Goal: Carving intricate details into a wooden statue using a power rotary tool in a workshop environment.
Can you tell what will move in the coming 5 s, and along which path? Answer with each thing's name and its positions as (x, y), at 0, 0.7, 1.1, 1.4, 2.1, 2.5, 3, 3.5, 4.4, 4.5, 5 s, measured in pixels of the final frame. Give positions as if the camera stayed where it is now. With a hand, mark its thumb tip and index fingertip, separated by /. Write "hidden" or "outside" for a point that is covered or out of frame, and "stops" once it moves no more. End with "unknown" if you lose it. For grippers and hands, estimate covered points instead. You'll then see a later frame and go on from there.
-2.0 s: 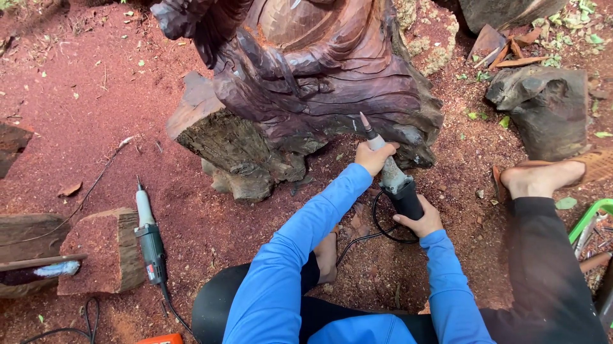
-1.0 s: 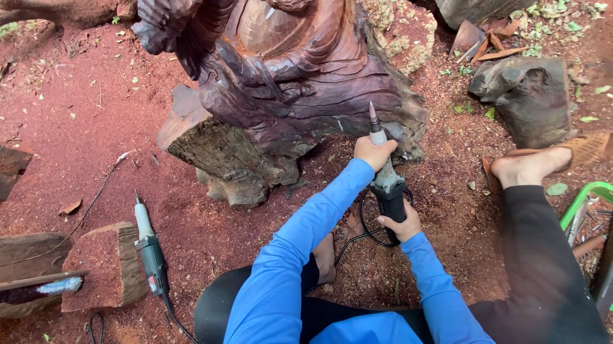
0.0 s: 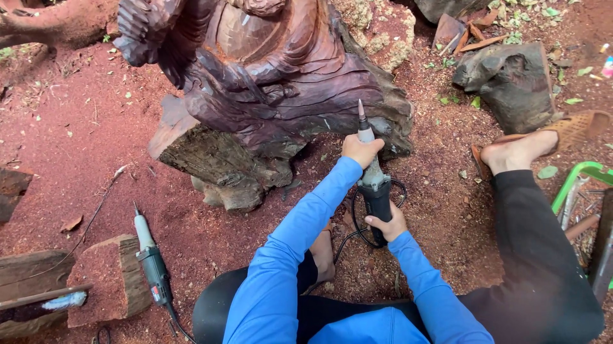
black and gray rotary grinder with pink conical bit: (373, 179) (367, 180) (372, 178) (374, 178) (374, 176) (377, 181) (377, 182) (380, 181) (385, 203) (380, 204) (340, 202)
left hand: (375, 145)/(367, 146) (374, 144)/(365, 145) (374, 144)/(370, 146) (378, 144)/(370, 146) (373, 140)/(371, 141) (386, 140)/(381, 144) (390, 147)/(380, 145) (388, 142)/(378, 141) (402, 168)/(403, 160) (393, 170)/(394, 164) (342, 168)/(344, 163)
right hand: (368, 219)/(378, 207) (361, 220)/(372, 208) (373, 217)/(386, 200) (372, 219)/(385, 204) (377, 215)/(391, 198) (368, 224)/(376, 216) (369, 227)/(373, 224) (374, 223)/(384, 213) (388, 253)/(379, 242) (383, 254)/(374, 242) (347, 244)/(341, 226)

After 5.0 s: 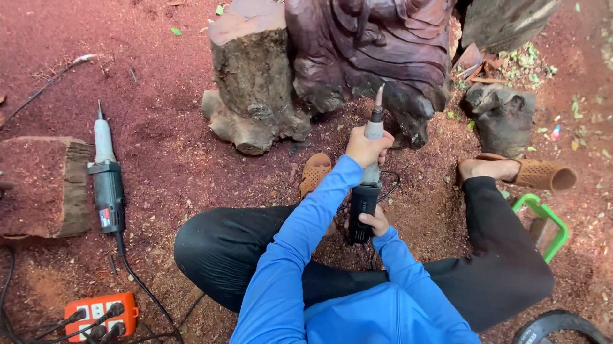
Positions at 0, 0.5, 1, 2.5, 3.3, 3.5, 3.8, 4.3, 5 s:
black and gray rotary grinder with pink conical bit: (368, 176) (345, 164) (342, 142) (344, 142) (335, 137) (335, 136) (335, 138) stops
left hand: (389, 142)/(390, 140) (356, 131)/(357, 128) (353, 97)/(347, 102) (354, 104)/(352, 98) (347, 98)/(348, 91) (348, 99)/(348, 95) (346, 104)/(339, 104) (344, 103)/(345, 101) (346, 109)/(335, 109)
right hand: (358, 218)/(354, 200) (348, 216)/(339, 195) (351, 185)/(351, 160) (349, 183)/(349, 164) (335, 178)/(335, 159) (334, 177)/(335, 158) (332, 175)/(332, 161) (325, 176)/(331, 161) (321, 175)/(329, 164)

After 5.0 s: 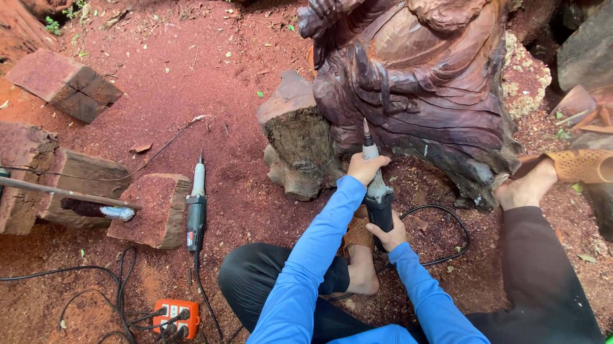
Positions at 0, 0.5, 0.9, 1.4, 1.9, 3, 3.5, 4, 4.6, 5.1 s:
black and gray rotary grinder with pink conical bit: (376, 187) (375, 189) (377, 191) (376, 192) (378, 199) (373, 204) (286, 173) (255, 193) (132, 232) (182, 181)
left hand: (389, 160)/(381, 159) (384, 160)/(384, 160) (385, 162)/(380, 163) (384, 161)/(382, 163) (389, 169)/(379, 164) (389, 173)/(389, 161) (267, 118)/(264, 119) (220, 142)/(225, 136) (131, 181)/(126, 183) (166, 143)/(161, 143)
right hand: (366, 223)/(378, 211) (365, 223)/(377, 211) (365, 222)/(374, 213) (364, 226)/(376, 216) (365, 235)/(372, 226) (364, 243)/(370, 230) (345, 248)/(340, 213) (354, 262)/(335, 226) (341, 249)/(325, 221) (439, 226)/(425, 195)

